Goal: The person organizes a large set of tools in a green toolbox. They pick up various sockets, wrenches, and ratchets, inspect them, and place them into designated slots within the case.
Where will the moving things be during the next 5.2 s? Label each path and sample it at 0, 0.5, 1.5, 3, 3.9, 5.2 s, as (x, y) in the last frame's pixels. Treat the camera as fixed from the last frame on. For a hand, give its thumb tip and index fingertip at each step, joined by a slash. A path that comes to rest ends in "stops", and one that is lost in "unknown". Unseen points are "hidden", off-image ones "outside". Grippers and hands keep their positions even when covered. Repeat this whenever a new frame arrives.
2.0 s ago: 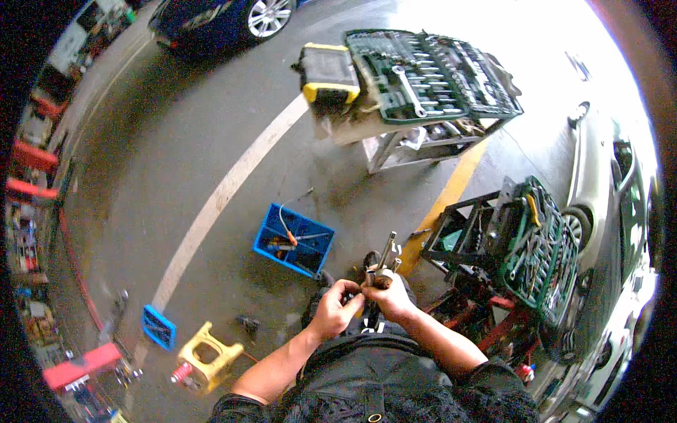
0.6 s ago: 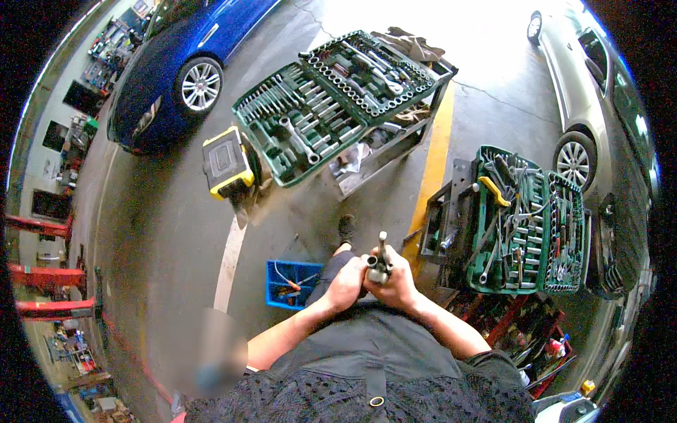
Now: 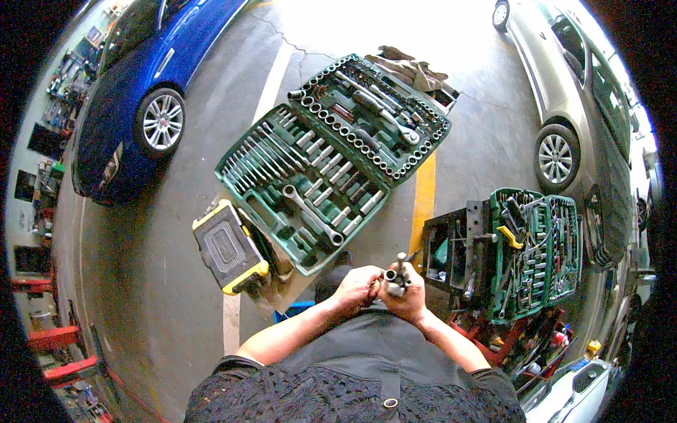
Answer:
bunch of metal wrenches: (400, 273) (457, 266) (477, 282) (397, 142) (325, 184) (329, 185)
black-handled ratchet: (395, 289) (444, 284) (453, 295) (434, 162) (424, 124) (378, 125)
small chrome socket: hidden (325, 164) (313, 110) stops
left hand: (379, 274)/(383, 282) (326, 172)/(328, 160) (316, 116)/(313, 113) (410, 137)/(417, 145) (324, 169)/(331, 171) (338, 179)/(341, 183)
right hand: (380, 286)/(391, 272) (425, 277)/(438, 267) (450, 285)/(458, 286) (414, 162)/(405, 168) (423, 118)/(407, 112) (385, 132)/(387, 122)

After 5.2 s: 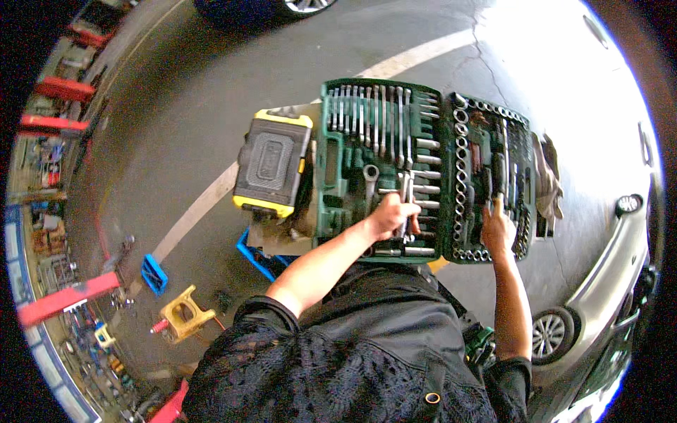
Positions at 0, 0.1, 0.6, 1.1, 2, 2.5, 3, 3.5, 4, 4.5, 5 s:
bunch of metal wrenches: (406, 203) (406, 204) (383, 203) (351, 256) (343, 247) (345, 239) (382, 272) (394, 295) (491, 268) (491, 283) (486, 296)
beige work gloves: (547, 182) (547, 182) (547, 182) (547, 182) (547, 182) (547, 182) (550, 170) (577, 203) (549, 213) (561, 207) (564, 212)
black-handled socket driver: hidden hidden hidden hidden hidden hidden hidden (535, 160) (535, 160) (535, 160) (525, 147)
left hand: (417, 207)/(416, 211) (418, 208)/(416, 207) (395, 207)/(388, 207) (351, 233)/(346, 231) (347, 232)/(347, 236) (351, 227)/(349, 233) (387, 262)/(381, 265) (398, 284)/(392, 286) (495, 257)/(495, 255) (492, 274)/(492, 272) (485, 289)/(485, 290)
right hand: (483, 207)/(493, 201) (485, 211)/(490, 203) (524, 233)/(526, 230) (546, 225)/(537, 227) (522, 217)/(523, 221) (532, 222)/(530, 226) (536, 187)/(550, 171) (585, 207)/(581, 195) (545, 208)/(551, 202) (551, 189)/(561, 178) (521, 151)/(521, 139)

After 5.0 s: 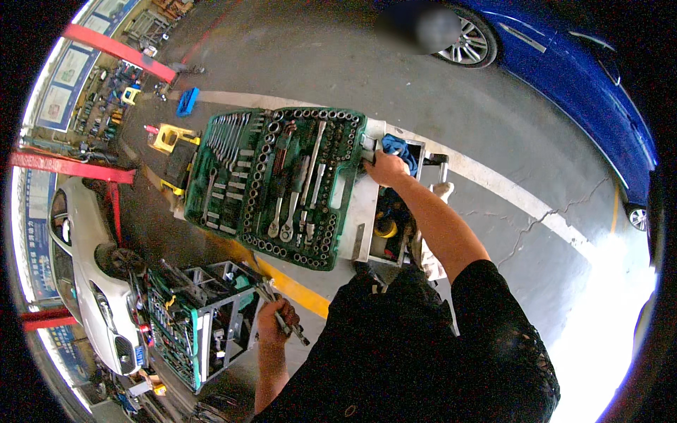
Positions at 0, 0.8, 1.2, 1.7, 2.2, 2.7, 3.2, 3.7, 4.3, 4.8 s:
bunch of metal wrenches: (281, 312) (329, 249) (351, 249) (360, 255) (320, 328) (272, 370) (230, 403) outside outside outside
black-handled socket driver: (369, 159) (458, 270) (452, 269) (455, 293) (393, 309) (296, 360) (245, 389) (207, 369) outside outside
left hand: (280, 301)/(281, 303) (342, 242)/(340, 245) (362, 242)/(358, 243) (368, 238)/(367, 248) (320, 310)/(324, 308) (269, 358)/(278, 360) (225, 394)/(231, 398) outside outside (268, 421)/(269, 419)
right hand: (365, 164)/(378, 157) (448, 278)/(462, 257) (441, 274)/(442, 272) (443, 281)/(442, 276) (373, 291)/(372, 297) (295, 357)/(303, 358) (255, 391)/(253, 382) (217, 370)/(221, 364) (240, 422)/(238, 418) (251, 363)/(250, 360)

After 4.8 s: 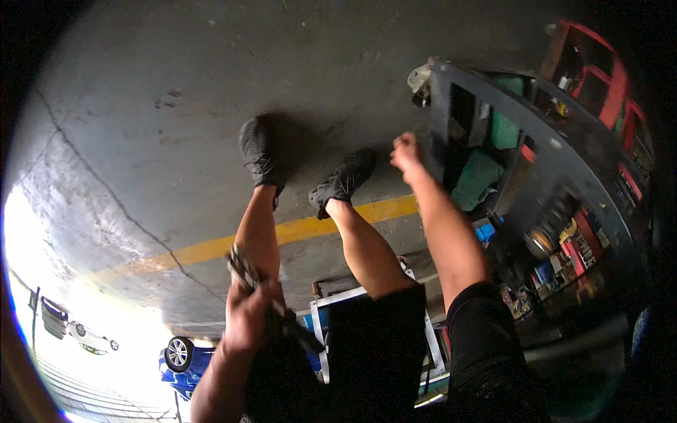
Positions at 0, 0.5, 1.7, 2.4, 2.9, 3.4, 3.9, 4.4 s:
bunch of metal wrenches: (252, 283) (262, 275) hidden (534, 403) (582, 413) hidden outside (549, 415)
black-handled socket driver: (292, 326) (308, 323) hidden (516, 421) outside outside outside outside
large chrome socket: hidden (420, 107) (497, 401) (504, 411) stops
yellow and black pliers: hidden hidden (516, 356) (516, 356) (511, 360) (517, 354) (511, 396) (486, 421)
left hand: (270, 284)/(273, 287) (291, 288)/(288, 296) unknown
right hand: (395, 139)/(399, 137) (411, 107)/(405, 118) (493, 417)/(494, 402) outside/(523, 403) (520, 372)/(504, 366) (509, 366)/(513, 358) (495, 405)/(494, 404) outside/(483, 421)

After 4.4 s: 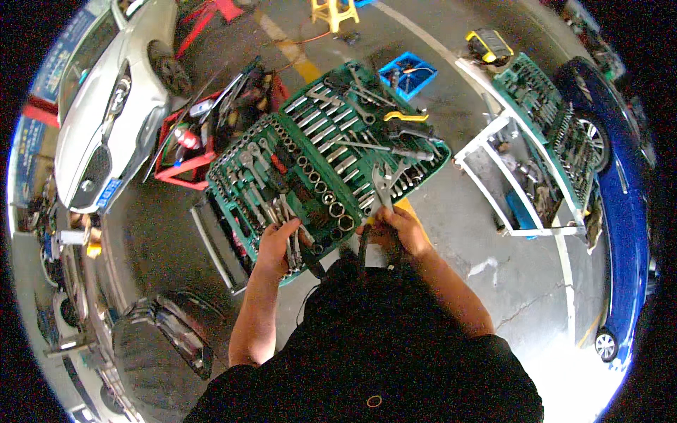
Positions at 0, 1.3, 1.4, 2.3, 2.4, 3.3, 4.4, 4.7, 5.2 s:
bunch of metal wrenches: (286, 231) (279, 233) (279, 234) (276, 234) (278, 235) (282, 234) (281, 238) (288, 225) (277, 215)
black-handled socket driver: (308, 257) (301, 246) (301, 247) (301, 249) (302, 248) (302, 247) hidden hidden (296, 236)
yellow and black pliers: (382, 206) (365, 175) stops
long black-handled screwdriver: (389, 149) (392, 152) (404, 146) (430, 100) (415, 96) (422, 107) hidden hidden hidden
green-handled screwdriver: hidden (376, 109) (376, 109) (376, 109) (376, 109) (387, 97) (392, 245) (362, 253) (369, 225)
left hand: (295, 220)/(297, 223) (283, 218)/(287, 227) (282, 219)/(287, 227) (283, 221)/(285, 230) (282, 221)/(285, 228) (285, 219)/(287, 228) (282, 224)/(285, 221) (286, 205)/(291, 208) (289, 200)/(292, 203)
right hand: (387, 209)/(379, 216) (420, 159)/(423, 153) (429, 153)/(429, 148) (445, 103)/(444, 99) (424, 96)/(423, 93) (365, 84)/(369, 89) (397, 250)/(385, 246) (357, 261)/(362, 262) (361, 211)/(352, 213)

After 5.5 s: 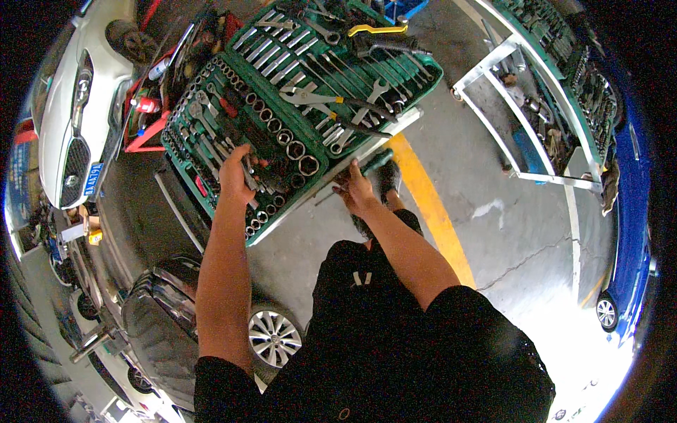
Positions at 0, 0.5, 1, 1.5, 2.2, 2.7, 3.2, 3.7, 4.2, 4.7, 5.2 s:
bunch of metal wrenches: (237, 164) (241, 162) (243, 162) (245, 168) (241, 172) (252, 167) (250, 165) (251, 171) stops
black-handled socket driver: (258, 183) (263, 182) (264, 181) (270, 179) (270, 184) (276, 176) (274, 174) (274, 178) stops
yellow and black pliers: (332, 104) (332, 104) (332, 104) (332, 104) (332, 104) (331, 101) (375, 101) (427, 168) (412, 158) stops
green-handled screwdriver: (360, 173) (419, 205) hidden hidden hidden hidden hidden hidden hidden hidden hidden
yellow and black scraper: (380, 37) (380, 37) (380, 37) (380, 37) (348, 71) (276, 128) stops
large combination wrench: (359, 116) (359, 116) (359, 116) (359, 116) (359, 116) (359, 116) (359, 116) (359, 116) (358, 122) (365, 99) (394, 113)
tool cart drawer: (334, 174) (354, 201) (363, 212) stops
right hand: (353, 159)/(340, 166) (411, 195)/(401, 210) (358, 241)/(365, 238) (406, 90)/(412, 74) (375, 95)/(367, 58) (367, 136)/(359, 100) (404, 119)/(405, 107) (437, 184)/(438, 179) (378, 116)/(370, 103) (390, 83)/(392, 79) (401, 110)/(411, 134)

